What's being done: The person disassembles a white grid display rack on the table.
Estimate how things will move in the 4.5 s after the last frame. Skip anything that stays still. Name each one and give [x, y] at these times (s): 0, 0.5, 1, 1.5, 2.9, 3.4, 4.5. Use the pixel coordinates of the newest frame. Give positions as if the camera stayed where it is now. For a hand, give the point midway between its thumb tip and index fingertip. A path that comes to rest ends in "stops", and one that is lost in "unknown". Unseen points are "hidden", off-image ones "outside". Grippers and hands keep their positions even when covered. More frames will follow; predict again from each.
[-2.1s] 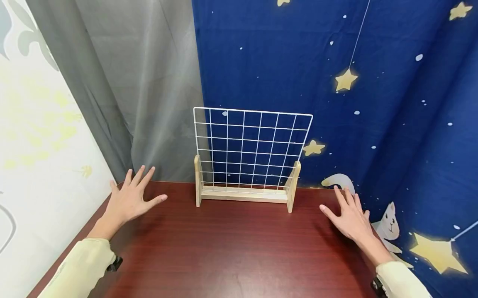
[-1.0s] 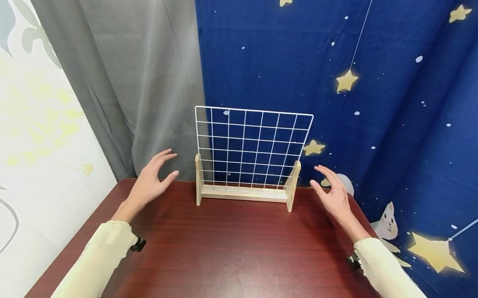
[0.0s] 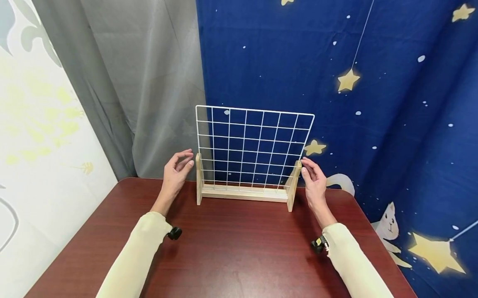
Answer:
white wire grid panel: [252, 151] [252, 151] [251, 150] [250, 151] [247, 160] [246, 164] [244, 168]
wooden rack stand: [244, 193] [244, 193] [244, 193] [244, 193] [242, 203] [241, 208] [239, 212]
left hand: [187, 158] [194, 158] [194, 158] [195, 157] [187, 169] [183, 174] [180, 182]
right hand: [299, 165] [295, 166] [295, 165] [295, 165] [295, 171] [294, 175] [294, 179]

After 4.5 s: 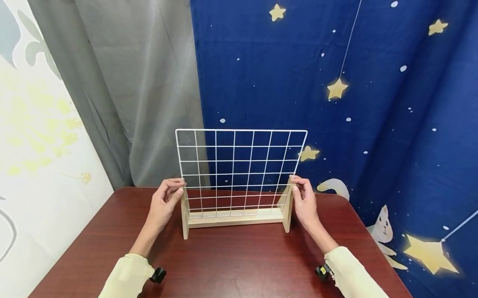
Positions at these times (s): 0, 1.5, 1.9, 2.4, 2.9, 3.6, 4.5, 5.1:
white wire grid panel: [240, 174] [241, 174] [241, 174] [241, 174] [242, 174] [241, 167] [239, 160] [239, 153]
right hand: [289, 183] [228, 175] [223, 172] [225, 166] [228, 166] [228, 159] [226, 149] [225, 142]

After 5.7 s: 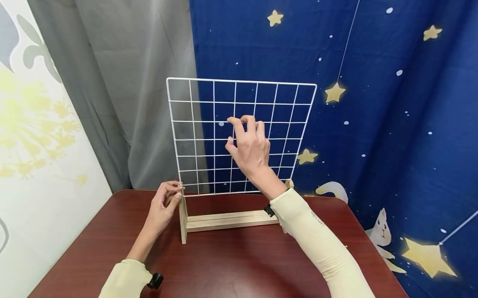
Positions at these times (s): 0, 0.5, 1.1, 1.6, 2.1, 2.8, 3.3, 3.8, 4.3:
white wire grid panel: [240, 138] [243, 133] [241, 129] [248, 142] [263, 158] [287, 185] [297, 199] [302, 207] [305, 209]
left hand: [175, 193] [175, 193] [175, 192] [175, 191] [175, 191] [176, 191] [177, 190] [173, 196] [167, 204]
right hand: [226, 127] [228, 121] [227, 116] [232, 130] [248, 146] [274, 172] [285, 185] [293, 191] [297, 192]

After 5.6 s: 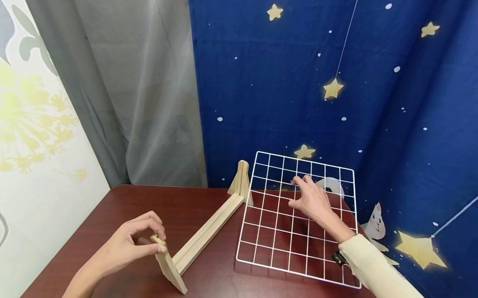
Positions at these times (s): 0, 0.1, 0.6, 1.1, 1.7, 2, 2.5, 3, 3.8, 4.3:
white wire grid panel: [300, 213] [298, 214] [294, 218] [292, 221] [288, 225] [284, 226] [279, 228] [279, 230] [273, 232] [271, 231]
wooden rack stand: [212, 228] [211, 229] [204, 229] [202, 229] [201, 228] [199, 226] [196, 223] [195, 218] stops
left hand: [158, 244] [159, 247] [165, 262] [177, 266] [183, 265] [184, 263] [180, 256] [175, 249] [176, 248] [170, 245]
right hand: [288, 194] [285, 196] [280, 200] [276, 203] [273, 205] [269, 206] [265, 209] [264, 212] [260, 215] [255, 215]

